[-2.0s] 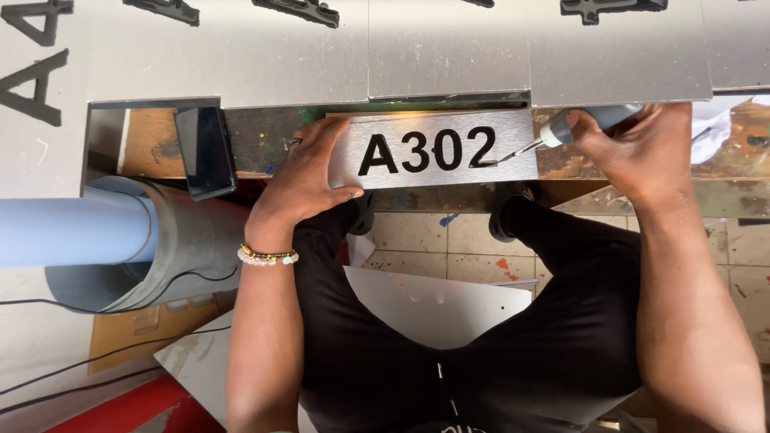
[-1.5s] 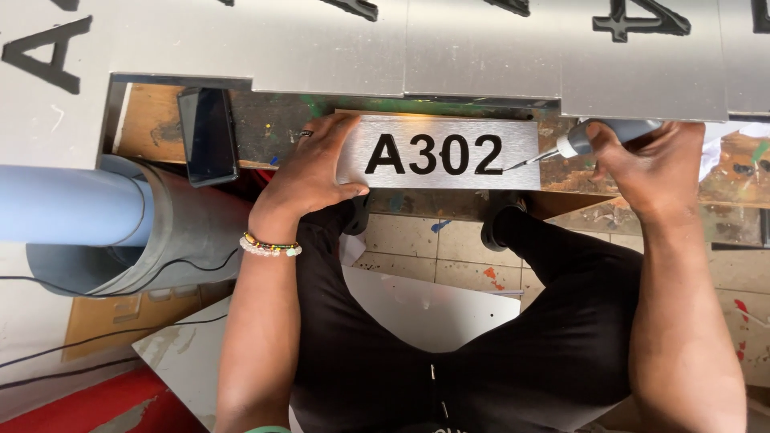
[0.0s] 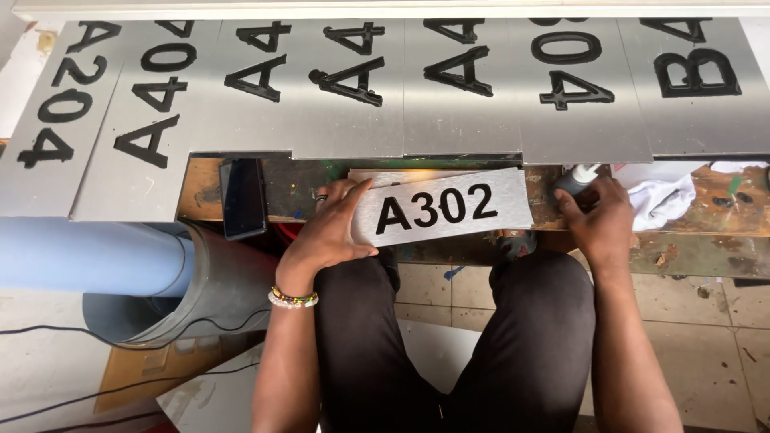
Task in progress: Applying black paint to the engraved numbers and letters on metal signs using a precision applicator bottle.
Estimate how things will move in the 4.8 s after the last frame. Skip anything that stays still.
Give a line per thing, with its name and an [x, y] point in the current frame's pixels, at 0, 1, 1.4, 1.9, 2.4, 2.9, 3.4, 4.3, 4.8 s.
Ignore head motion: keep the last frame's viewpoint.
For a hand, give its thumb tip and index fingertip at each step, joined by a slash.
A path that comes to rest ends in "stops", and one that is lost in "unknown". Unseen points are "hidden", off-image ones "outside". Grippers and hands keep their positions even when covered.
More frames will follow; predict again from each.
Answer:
metal sign A302: [442, 207] [433, 220] [464, 277] [684, 368] outside outside outside outside outside
left hand: [376, 257]/[371, 181] [361, 275]/[361, 200] [368, 314]/[387, 223] [512, 347]/[560, 242] outside outside outside [728, 245]/[735, 190] [511, 238]/[525, 205]
right hand: [560, 192]/[584, 204] [551, 217]/[539, 190] [598, 356]/[584, 226] outside outside outside outside outside outside

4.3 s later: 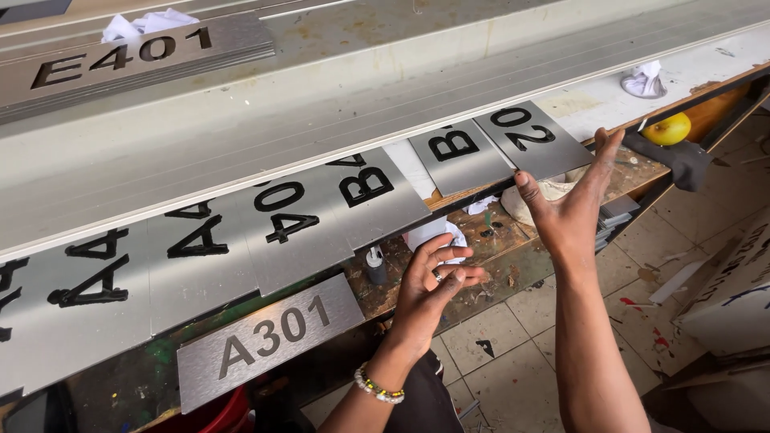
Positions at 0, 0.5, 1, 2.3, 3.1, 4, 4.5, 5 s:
metal sign A302: [529, 136] [495, 114] hidden hidden hidden hidden hidden hidden
black paint applicator bottle: [375, 267] [375, 267] [369, 269] [295, 299] [312, 299] [290, 290] [270, 316] [287, 300]
left hand: [462, 273]/[451, 234] [327, 341]/[328, 307] [204, 413]/[162, 351] [227, 394]/[183, 339] stops
right hand: [513, 171]/[626, 132] [517, 217]/[536, 201] [359, 281]/[374, 274] [278, 309]/[288, 301] [295, 306]/[311, 298] [273, 296]/[295, 297] [250, 328]/[261, 315] [269, 308]/[283, 308]

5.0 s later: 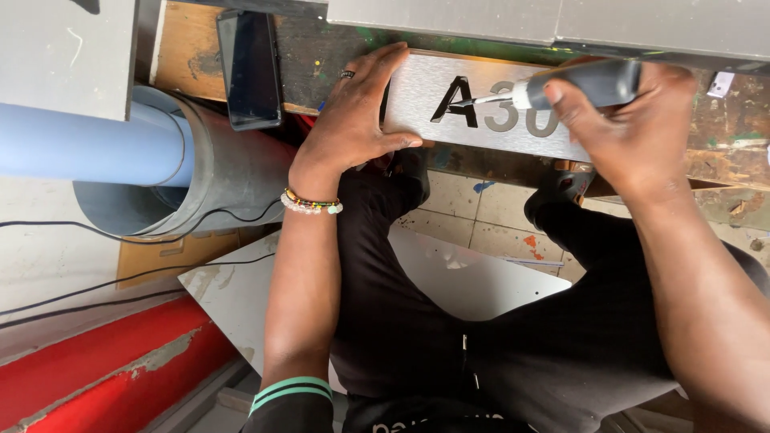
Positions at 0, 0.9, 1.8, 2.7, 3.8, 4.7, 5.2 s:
black paint applicator bottle: [581, 85] [655, 91] [624, 80] [642, 101] [639, 122] [693, 100] [678, 92]
right hand: [547, 81]/[567, 94] [623, 73]/[651, 137] [598, 65]/[641, 134] [607, 93]/[626, 92] [600, 114]/[626, 112] [667, 86]/[671, 131] [658, 76]/[666, 133]

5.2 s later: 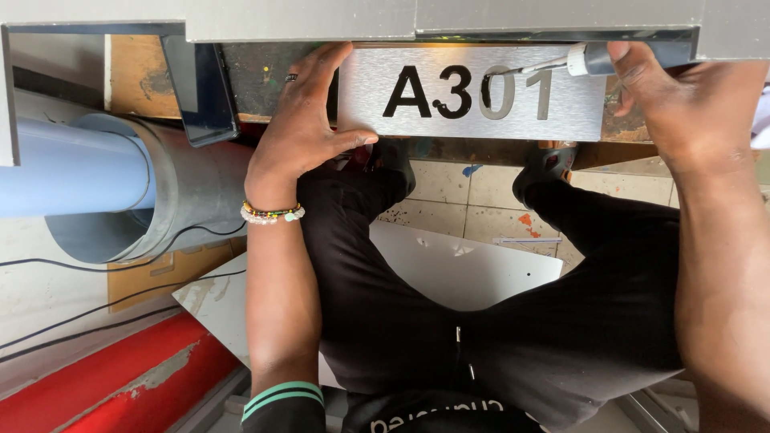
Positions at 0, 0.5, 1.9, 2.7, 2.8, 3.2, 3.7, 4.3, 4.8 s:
black paint applicator bottle: [633, 55] [672, 68] [672, 67] [668, 57] [670, 57] [685, 74] [700, 93] hidden hidden
right hand: [612, 41]/[626, 100] [641, 48]/[655, 115] [697, 70]/[682, 85] [692, 46]/[686, 93] [696, 52]/[689, 104] [698, 65]/[695, 108] [696, 87]/[692, 128] outside/[727, 101] [715, 82]/[714, 89]

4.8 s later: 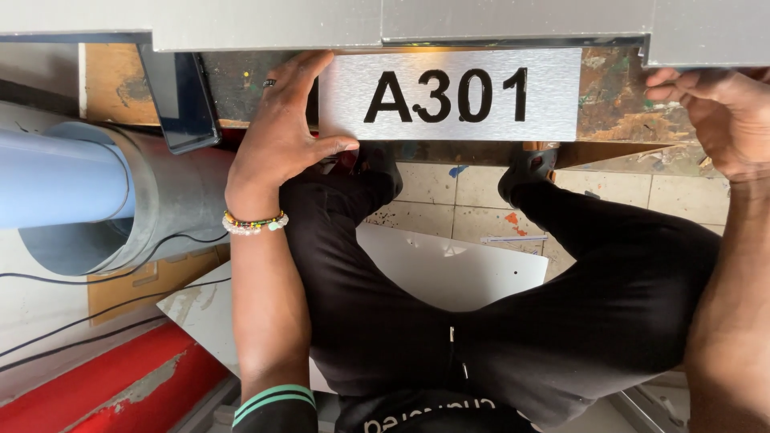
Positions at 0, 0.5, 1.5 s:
right hand: [685, 82]/[684, 88] [653, 112]/[649, 81] outside/[692, 79]

